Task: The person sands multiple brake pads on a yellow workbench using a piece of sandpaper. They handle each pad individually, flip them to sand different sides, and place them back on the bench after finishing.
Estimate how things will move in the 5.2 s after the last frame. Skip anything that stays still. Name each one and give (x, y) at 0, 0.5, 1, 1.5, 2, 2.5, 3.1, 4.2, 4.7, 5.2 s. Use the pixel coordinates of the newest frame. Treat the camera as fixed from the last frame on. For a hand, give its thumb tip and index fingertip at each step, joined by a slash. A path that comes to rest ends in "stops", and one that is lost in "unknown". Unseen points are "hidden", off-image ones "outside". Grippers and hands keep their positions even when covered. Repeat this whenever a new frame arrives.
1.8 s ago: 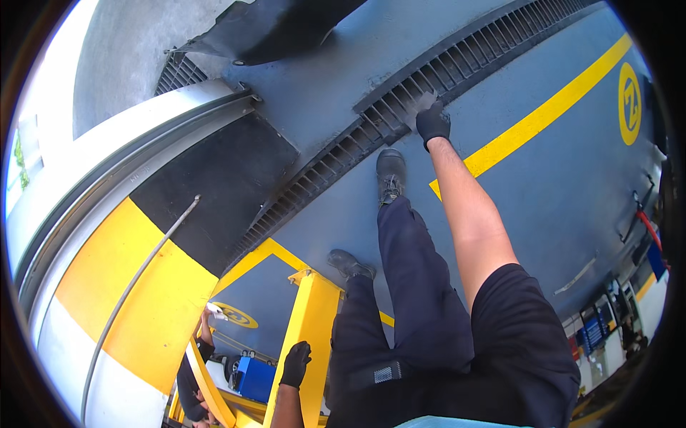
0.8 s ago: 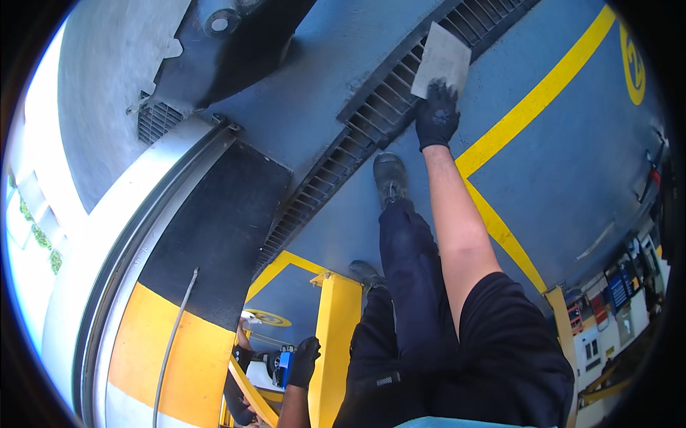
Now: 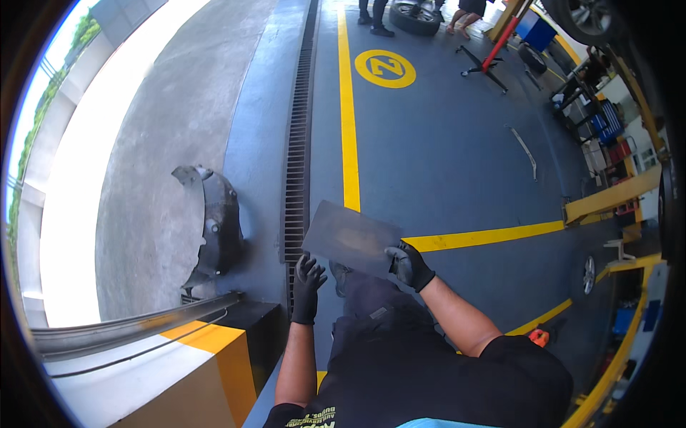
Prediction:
dark gray sandpaper sheet: (352, 238) (514, 319) (550, 385) outside outside stops
left hand: (313, 267)/(314, 259) (510, 311)/(515, 307) (559, 371)/(559, 372) outside unknown
right hand: (388, 248)/(379, 238) (521, 342)/(518, 332) (537, 404)/(537, 399) outside unknown

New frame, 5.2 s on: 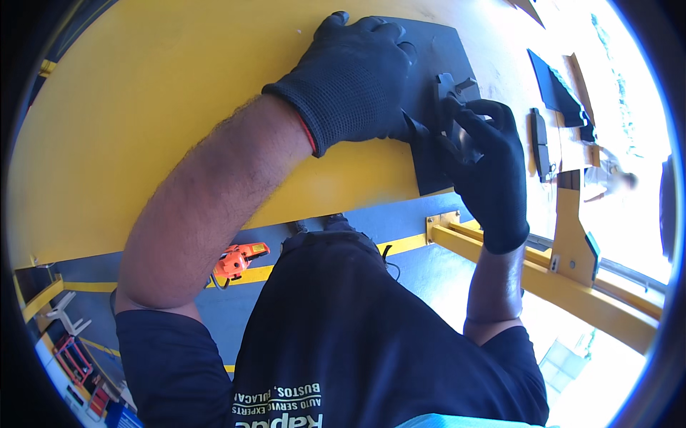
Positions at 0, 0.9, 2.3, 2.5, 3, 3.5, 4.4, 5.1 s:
brake pad with wear clip: (456, 118) (441, 65) (433, 45) (446, 72) (436, 44) (453, 74) (442, 34) (448, 40)
left hand: (406, 122)/(402, 37) (413, 104)/(398, 24) (409, 103)/(392, 14) (415, 106)/(396, 12) (421, 110)/(397, 10) (409, 95)/(391, 13) (417, 111)/(406, 16) (417, 110)/(396, 11)
right hand: (443, 131)/(447, 104) (427, 82)/(432, 57) (421, 57)/(420, 32) (433, 86)/(433, 53) (424, 56)/(422, 29) (437, 90)/(444, 60) (416, 43)/(437, 36) (445, 59)/(432, 25)

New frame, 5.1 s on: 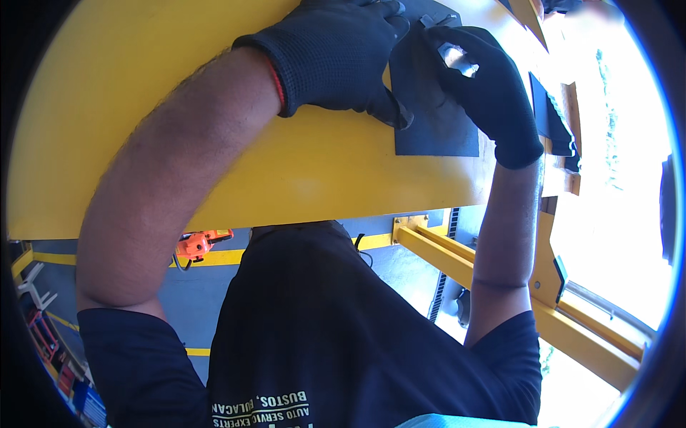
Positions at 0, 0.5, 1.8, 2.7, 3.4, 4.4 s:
brake pad with wear clip: (450, 51) (451, 80) (444, 84) (506, 126) stops
left hand: (404, 121)/(403, 12) (394, 107)/(393, 8) (390, 103)/(395, 5) (367, 114)/(383, 33) (360, 106)/(399, 41) (382, 112)/(424, 38)
right hand: (443, 70)/(437, 33) (426, 75)/(440, 53) (430, 78)/(436, 61) (530, 138)/(517, 81) (533, 144)/(523, 82) (533, 146)/(523, 79)

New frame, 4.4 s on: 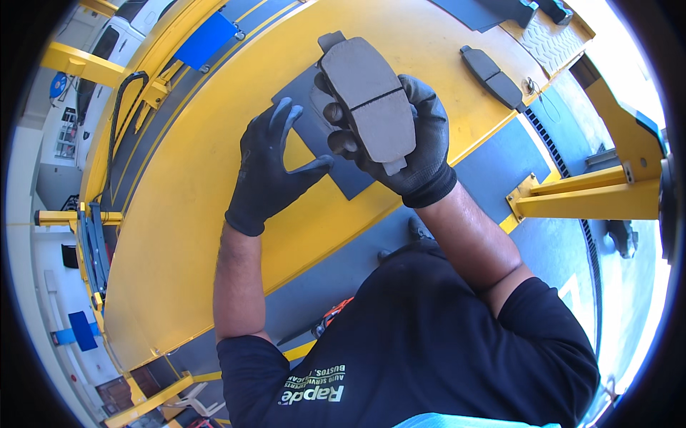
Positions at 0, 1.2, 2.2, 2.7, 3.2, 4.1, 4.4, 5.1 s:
brake pad with wear clip: (368, 102) (368, 105) (510, 38) (479, 35) (465, 30) stops
gray brake pad: (492, 77) (492, 77) (492, 77) (492, 77) (492, 77) (492, 77) (491, 77) (359, 99)
left hand: (328, 161)/(297, 106) (331, 159)/(292, 102) (329, 160)/(300, 108) (325, 160)/(296, 106) (323, 160)/(294, 106) (315, 157)/(290, 108) (314, 157)/(288, 109) (342, 159)/(302, 109)
right hand: (404, 81)/(334, 65) (411, 77)/(335, 65) (511, 44)/(502, 35) (486, 21)/(471, 13) (467, 14)/(458, 15) (496, 101)/(513, 67) (492, 100)/(512, 66) (395, 116)/(366, 90)

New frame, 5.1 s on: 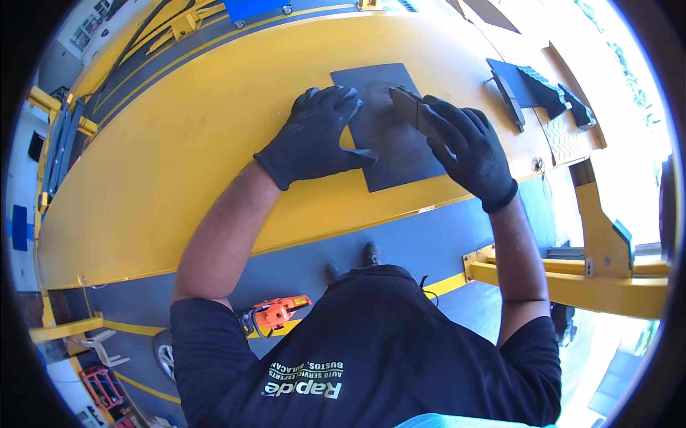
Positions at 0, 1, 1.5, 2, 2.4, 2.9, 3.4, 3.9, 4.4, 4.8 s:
gray brake pad: (416, 112) (398, 119) (394, 131) (383, 112) (381, 100) (392, 117) (396, 115) (400, 113) (379, 96) (397, 116)
left hand: (368, 156)/(354, 97) (378, 158)/(358, 94) (378, 154)/(359, 92) (378, 161)/(361, 94) (386, 169)/(368, 100) (385, 153)/(359, 98) (382, 162)/(350, 91) (387, 147)/(357, 101) (376, 135)/(346, 87) (378, 146)/(352, 94)
right hand: (435, 140)/(428, 108) (423, 155)/(398, 150) (426, 144)/(401, 122) (382, 111)/(380, 99) (387, 106)/(382, 97) (390, 125)/(387, 111) (376, 111)/(376, 105) (402, 115)/(389, 103) (389, 112)/(377, 100) (390, 120)/(386, 104)

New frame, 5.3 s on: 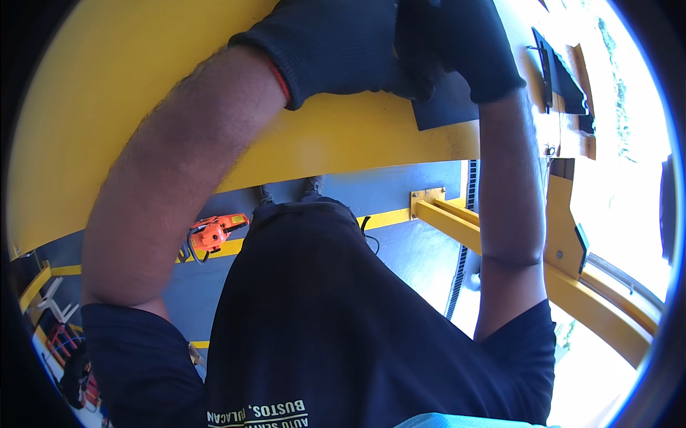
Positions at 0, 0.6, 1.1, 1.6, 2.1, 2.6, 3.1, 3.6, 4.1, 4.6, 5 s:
gray brake pad: (441, 25) (443, 10) (426, 13) (434, 2) (438, 26) (429, 0) (435, 19) (500, 28) (500, 48) (510, 56) (509, 57)
left hand: (428, 81)/outside (427, 71)/outside (405, 66)/outside (403, 53)/outside (407, 60)/outside (402, 52)/outside (395, 53)/outside (402, 83)/outside (394, 83)/outside (401, 37)/outside outside
right hand: (417, 25)/(418, 10) (406, 5)/(411, 9) (395, 0)/(402, 15) (425, 19)/outside (422, 26)/(417, 4) (415, 12)/outside (419, 18)/outside (525, 5)/outside (546, 56)/outside (548, 54)/outside (550, 53)/outside

